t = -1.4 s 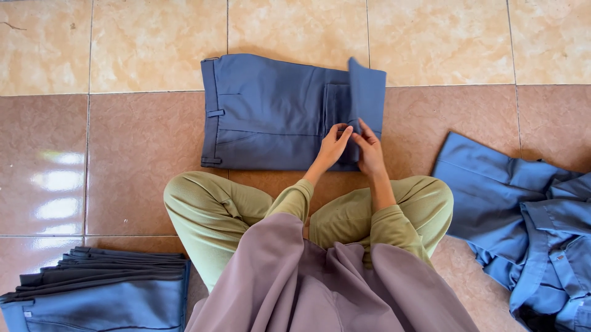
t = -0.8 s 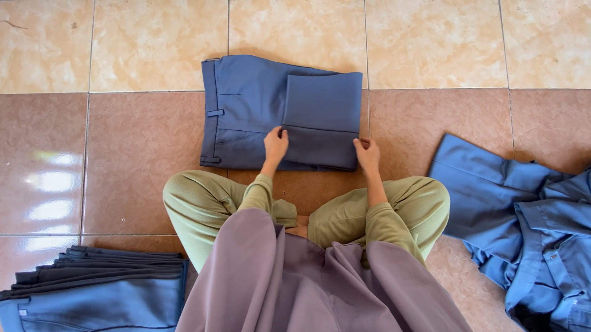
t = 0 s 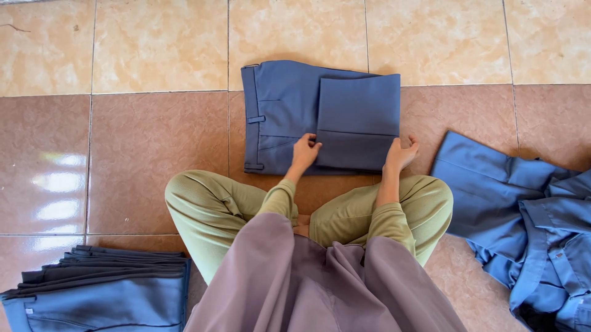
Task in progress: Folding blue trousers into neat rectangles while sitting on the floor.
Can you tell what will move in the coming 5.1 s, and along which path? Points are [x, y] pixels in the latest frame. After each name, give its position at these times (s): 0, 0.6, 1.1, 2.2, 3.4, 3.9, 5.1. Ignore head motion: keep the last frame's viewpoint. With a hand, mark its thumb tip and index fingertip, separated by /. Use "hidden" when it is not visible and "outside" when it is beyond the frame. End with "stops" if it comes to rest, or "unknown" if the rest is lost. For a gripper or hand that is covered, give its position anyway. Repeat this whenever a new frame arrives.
blue trousers: [321, 120] [302, 117] [306, 112] [308, 113] [314, 118] [313, 141] [129, 326]
left hand: [320, 145]/[315, 138] [246, 144]/[242, 139] [247, 143]/[244, 139] [268, 154]/[258, 145] [278, 130]/[266, 135] [272, 137]/[271, 142] outside
right hand: [397, 138]/[409, 136] [352, 127]/[367, 124] [347, 101]/[350, 80] [328, 141]/[333, 134] [344, 130]/[363, 128] [347, 141]/[358, 139] [126, 312]/[143, 290]

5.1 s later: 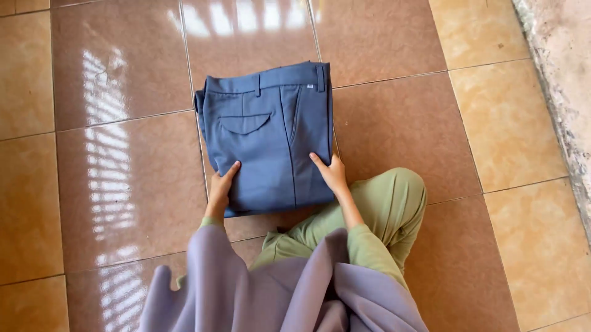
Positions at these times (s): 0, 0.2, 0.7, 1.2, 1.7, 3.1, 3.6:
left hand: [238, 164]/[233, 169] [237, 162]/[230, 168] [241, 154]/[207, 136] [265, 153]/[241, 133] [290, 139]/[266, 114] outside/[533, 313] outside
right hand: [308, 154]/[319, 159] [318, 154]/[336, 144] [274, 161]/[284, 133] [276, 159]/[288, 131] [294, 154]/[304, 128] outside outside

